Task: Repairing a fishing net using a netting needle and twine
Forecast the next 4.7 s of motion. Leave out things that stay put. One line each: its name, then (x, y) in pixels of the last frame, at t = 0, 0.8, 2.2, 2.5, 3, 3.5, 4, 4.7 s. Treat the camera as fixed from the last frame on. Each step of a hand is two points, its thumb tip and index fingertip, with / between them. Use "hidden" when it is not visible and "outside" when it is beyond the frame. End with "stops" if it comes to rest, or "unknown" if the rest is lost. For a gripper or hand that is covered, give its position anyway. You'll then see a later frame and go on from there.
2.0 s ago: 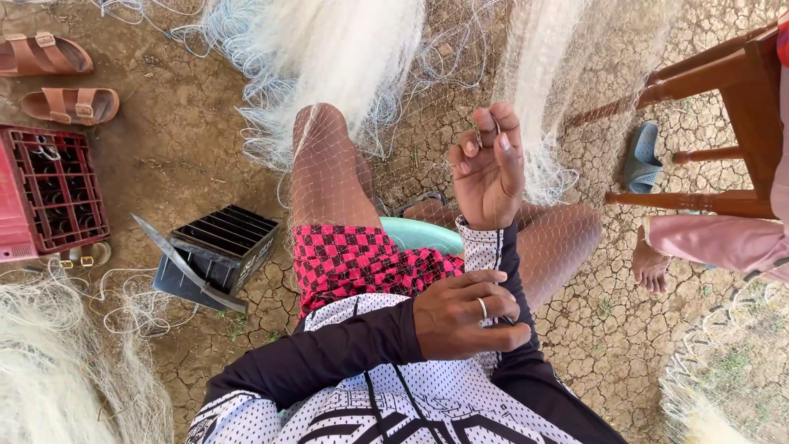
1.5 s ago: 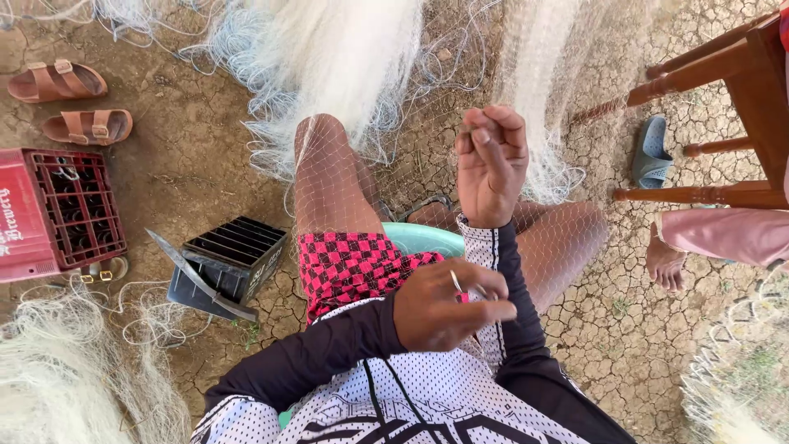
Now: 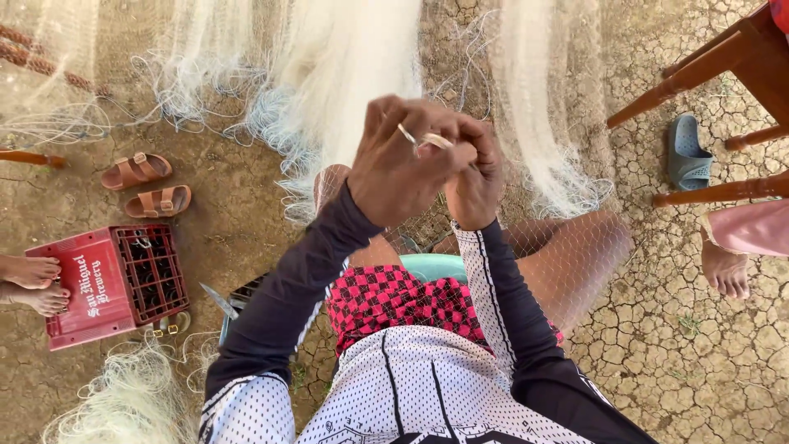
black netting needle: hidden (496, 241) hidden hidden (532, 363) hidden hidden (493, 354)
white nylon fishing net: (456, 154) (454, 146) (446, 147) (418, 91) (459, 155) stops
left hand: (465, 153)/(467, 153) (503, 244)/(512, 249) (582, 271)/(591, 284) (635, 137)/(615, 131) (533, 360)/(547, 364) (527, 365)/(530, 360) (523, 361)/(526, 355) (500, 364)/(509, 369)
right hand: (460, 138)/(450, 123) (470, 129)/(478, 103) (479, 131)/(477, 113) (492, 135)/(485, 116) (520, 148)/(499, 121) (514, 160)/(496, 138) (507, 162)/(502, 135) (485, 147)/(494, 133)

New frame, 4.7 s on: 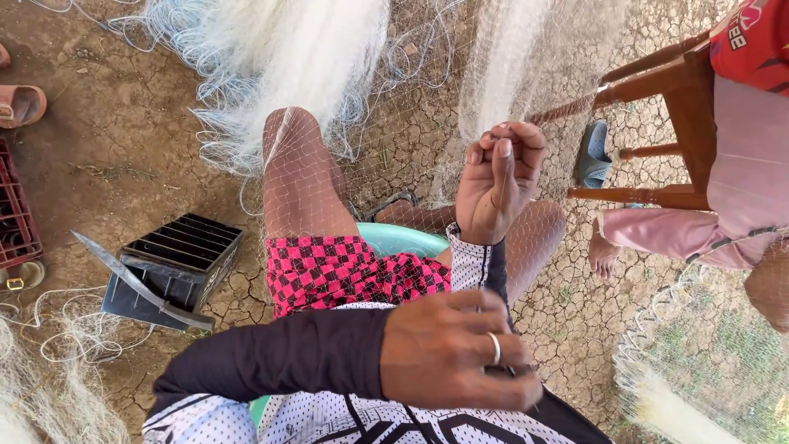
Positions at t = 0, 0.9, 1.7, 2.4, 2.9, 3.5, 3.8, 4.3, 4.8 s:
black netting needle: (520, 370) (462, 147) (480, 118) (497, 98) (498, 81) (479, 79) (480, 117) (481, 118) hidden
white nylon fishing net: (471, 150) (472, 149) (483, 141) (486, 143) (484, 140) (481, 141) (483, 142) (486, 141) (494, 143)
left hand: (532, 382)/(535, 385) (438, 146)/(451, 137) (469, 111)/(465, 109) (506, 106)/(484, 97) (499, 88)/(490, 88) (502, 106)/(486, 82) (456, 126)/(478, 106) (471, 118)/(474, 108) (506, 110)/(513, 102)
right hand: (502, 145)/(516, 134) (507, 135)/(517, 128) (505, 134)/(512, 125) (502, 135)/(514, 121) (500, 130)/(514, 119) (509, 132)/(520, 121) (507, 131)/(519, 122) (506, 129)/(518, 118) (501, 130)/(515, 116)

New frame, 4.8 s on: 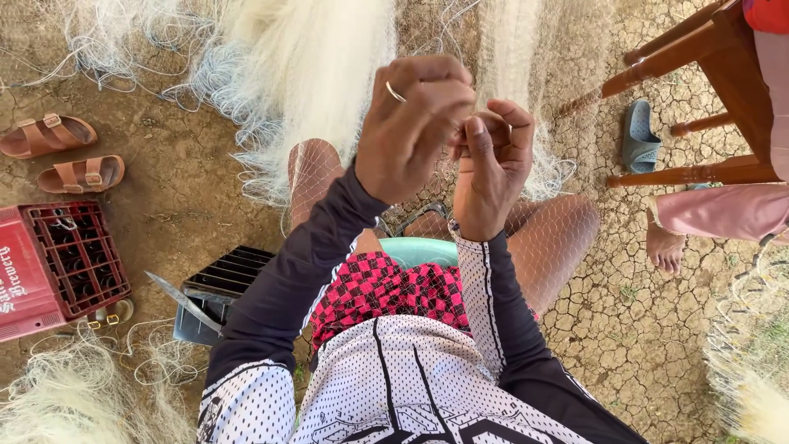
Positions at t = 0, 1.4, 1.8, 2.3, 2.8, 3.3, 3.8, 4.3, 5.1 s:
black netting needle: hidden hidden hidden hidden hidden hidden hidden (424, 97) (521, 190)
white nylon fishing net: (466, 138) (466, 139) (460, 142) (454, 142) (447, 146) (446, 152) (446, 157) (454, 156) (447, 155)
left hand: (461, 104)/(467, 95) (466, 133)/(472, 132) (413, 179)/(425, 173) (428, 301)/(442, 303) (470, 361)/(480, 362) (450, 309)/(477, 304) (440, 97)/(444, 107) (425, 93)/(428, 99) (540, 182)/(542, 187)
right hand: (476, 125)/(491, 109) (476, 127)/(493, 110) (484, 129)/(498, 107) (477, 130)/(487, 116) (466, 140)/(474, 125) (483, 147)/(471, 126) (501, 155)/(475, 118) (513, 151)/(478, 115) (510, 147)/(470, 133)

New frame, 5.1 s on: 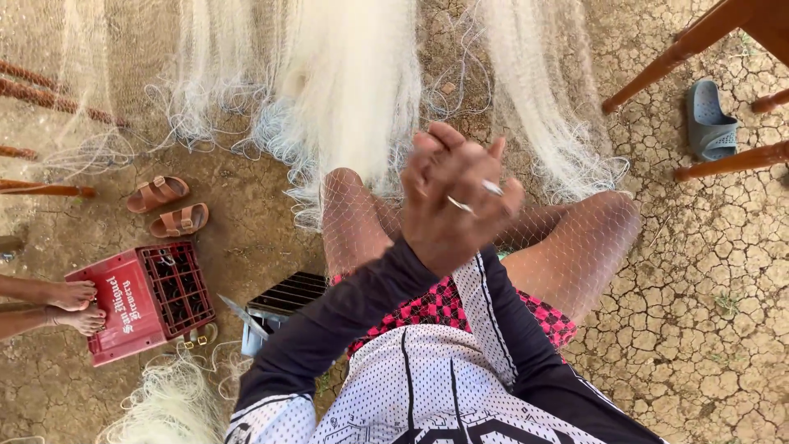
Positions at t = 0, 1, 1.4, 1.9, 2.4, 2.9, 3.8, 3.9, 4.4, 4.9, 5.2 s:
black netting needle: (493, 187) (531, 251) (523, 247) (525, 255) (523, 268) (522, 305) (497, 286) (504, 290) (436, 141) (438, 145) (460, 180)
white nylon fishing net: (438, 166) (433, 156) (428, 153) (432, 152) (434, 157) (440, 166) (440, 167) (439, 165) (445, 162) stops
left hand: (512, 178)/(512, 182) (537, 251)/(545, 255) (531, 252)/(538, 252) (535, 258)/(541, 261) (533, 274)/(540, 274) (536, 314)/(552, 316) (528, 305)/(545, 302) (533, 307)/(550, 306) (422, 133)/(422, 139) (433, 147)/(444, 131) (454, 149)/(460, 153)
right hand: (501, 149)/(454, 143) (452, 131)/(449, 126) (452, 131)/(448, 119) (460, 128)/(454, 117) (461, 134)/(458, 122) (465, 156)/(459, 149) (465, 165)/(455, 139) (454, 170)/(453, 142) (459, 150)/(464, 140) (455, 150)/(462, 143) (458, 152)/(465, 152)

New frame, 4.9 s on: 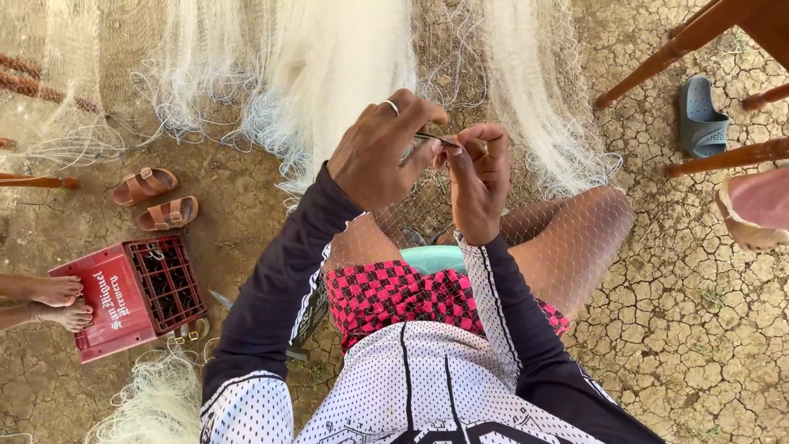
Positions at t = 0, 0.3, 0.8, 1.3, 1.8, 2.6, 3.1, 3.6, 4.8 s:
black netting needle: (436, 138) (458, 173) (501, 241) (552, 268) (549, 198) (541, 20) (450, 52) (370, 79) (481, 119)
white nylon fishing net: (446, 158) (449, 156) (446, 157) (439, 161) (439, 187) (452, 167) (456, 160) (453, 162) (459, 220)
left hand: (432, 140)/(442, 124) (453, 143)/(458, 147) (498, 237)/(508, 245) (561, 270)/(565, 283) (631, 88)/(642, 61) (533, 41)/(545, 8) (463, 26)/(467, 36) (375, 96)/(365, 106) (481, 126)/(465, 127)
right hand: (454, 144)/(461, 137) (457, 146)/(464, 145) (465, 142)/(466, 130) (501, 146)/(466, 124) (514, 151)/(484, 105) (533, 141)/(483, 130) (512, 142)/(487, 132) (473, 147)/(476, 141) (478, 155)/(462, 108)

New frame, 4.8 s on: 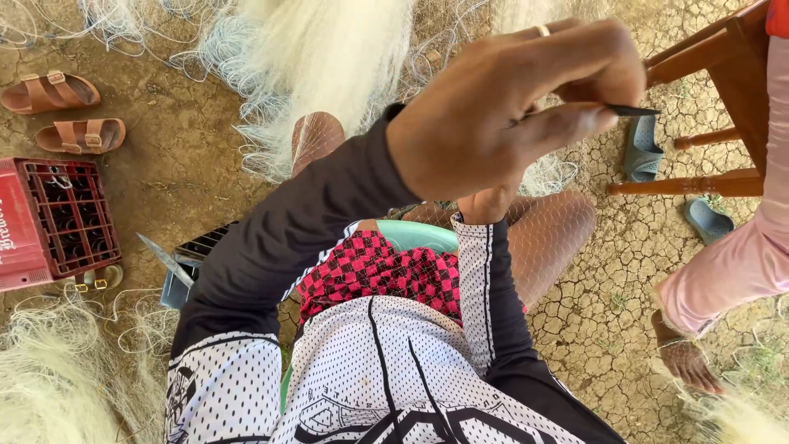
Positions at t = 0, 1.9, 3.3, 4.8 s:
black netting needle: (616, 110) hidden (522, 120) (486, 119)
white nylon fishing net: (475, 203) (477, 142) (503, 138) (491, 137)
left hand: (599, 117)/(607, 115) outside/(543, 6) (514, 117)/(534, 107) (474, 113)/(481, 110)
right hand: (514, 142)/(504, 90) (524, 129)/(499, 120) (515, 125)/(505, 116) (513, 119)/(504, 121)

